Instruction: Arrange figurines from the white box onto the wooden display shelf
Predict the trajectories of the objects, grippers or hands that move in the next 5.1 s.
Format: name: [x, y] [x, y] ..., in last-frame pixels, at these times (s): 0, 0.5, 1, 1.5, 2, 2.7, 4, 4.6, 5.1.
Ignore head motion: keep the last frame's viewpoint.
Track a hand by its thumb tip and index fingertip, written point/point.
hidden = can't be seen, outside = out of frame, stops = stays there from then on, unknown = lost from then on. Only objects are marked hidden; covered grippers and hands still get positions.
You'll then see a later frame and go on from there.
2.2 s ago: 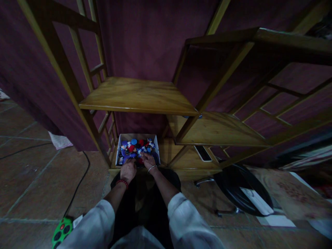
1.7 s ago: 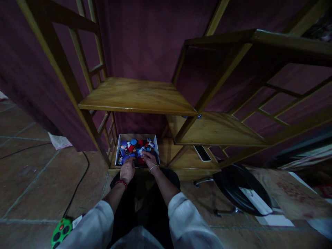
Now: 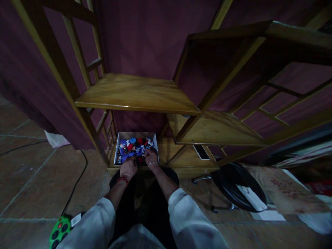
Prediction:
right hand: [147, 155]/[143, 150] [140, 156]/[138, 151] [139, 155]/[139, 154] [139, 156]/[140, 151] [144, 156]/[143, 152] [142, 156]/[141, 153] [138, 158]/[136, 154] stops

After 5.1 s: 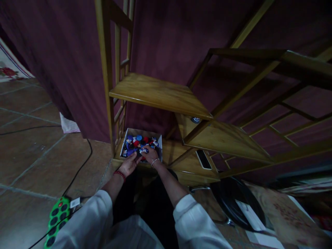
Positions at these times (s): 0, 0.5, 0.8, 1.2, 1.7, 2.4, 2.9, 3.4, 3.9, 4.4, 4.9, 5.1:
left hand: [136, 153]/[136, 153] [136, 153]/[136, 153] [136, 153]/[136, 153] [136, 154]/[136, 155] [139, 158]/[139, 155] [139, 157]/[138, 155] [140, 158]/[139, 156] stops

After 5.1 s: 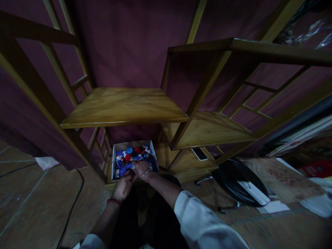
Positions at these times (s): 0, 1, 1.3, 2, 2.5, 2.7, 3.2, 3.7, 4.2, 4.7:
white-haired figurine with dark base: [133, 167] [135, 168] [137, 170] [142, 170] [137, 173] [135, 175] [134, 176] [133, 176] [133, 175] [135, 172]
left hand: [133, 177]/[132, 172] [133, 176]/[132, 172] [133, 176]/[131, 174] [136, 177]/[134, 176] [133, 179]/[132, 178] [133, 181]/[131, 180] [134, 185]/[130, 182] [134, 186]/[131, 182] [133, 182]/[131, 176] [132, 183]/[131, 178]
right hand: [135, 169]/[133, 165] [136, 170]/[134, 165] [138, 171]/[136, 167] [142, 174]/[139, 169] [138, 175]/[135, 170] [137, 175]/[133, 171] [136, 177]/[131, 173] [135, 176]/[129, 172] [136, 176]/[132, 171] [137, 176]/[133, 169]

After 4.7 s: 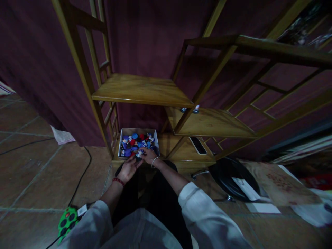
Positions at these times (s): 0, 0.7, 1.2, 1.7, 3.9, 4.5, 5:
left hand: [137, 160]/[136, 156] [138, 156]/[137, 152] [139, 156]/[139, 153] [140, 153]/[139, 152] [131, 152]/[132, 148] unknown
right hand: [142, 156]/[139, 151] [140, 152]/[141, 147] [142, 152]/[141, 149] [142, 151]/[141, 150] [125, 154]/[120, 154] unknown

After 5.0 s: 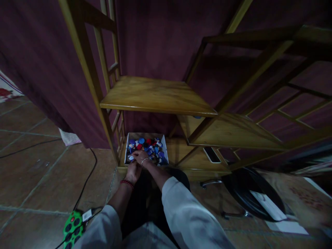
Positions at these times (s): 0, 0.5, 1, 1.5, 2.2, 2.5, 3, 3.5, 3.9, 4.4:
white-haired figurine with dark base: hidden [140, 157] [141, 157] [145, 159] [155, 157] [155, 157] [155, 157] [155, 158] [154, 153] [154, 151]
left hand: [140, 159]/[141, 155] [140, 160]/[137, 155] [141, 159]/[138, 155] [146, 163]/[145, 155] [150, 164]/[149, 159] [149, 162]/[147, 155] [142, 158]/[143, 153] [141, 152]/[145, 147] [142, 156]/[146, 153] [145, 156]/[148, 156]
right hand: [133, 156]/[131, 156] [142, 156]/[139, 155] [145, 158]/[142, 157] [146, 162]/[144, 160] [154, 157]/[154, 155] [154, 158]/[155, 156] [156, 159]/[155, 157] [156, 158]/[155, 156] [153, 154]/[153, 153] [153, 152]/[153, 151]

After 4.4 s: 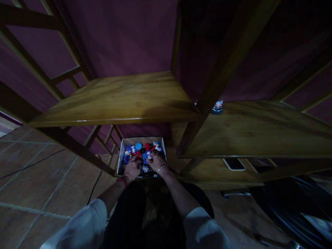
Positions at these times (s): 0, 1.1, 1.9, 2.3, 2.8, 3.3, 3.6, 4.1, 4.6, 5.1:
left hand: [139, 165]/[143, 163] [137, 159]/[141, 151] [140, 165]/[143, 154] [140, 166]/[142, 161] [141, 167]/[142, 168] [140, 168]/[142, 165] [135, 169]/[138, 165] [132, 169]/[136, 165] [137, 171]/[142, 165] [137, 170]/[139, 165]
right hand: [148, 159]/[149, 157] [150, 158]/[150, 157] [151, 160]/[150, 158] [151, 162]/[150, 157] [152, 165]/[152, 163] [150, 164]/[150, 162] stops

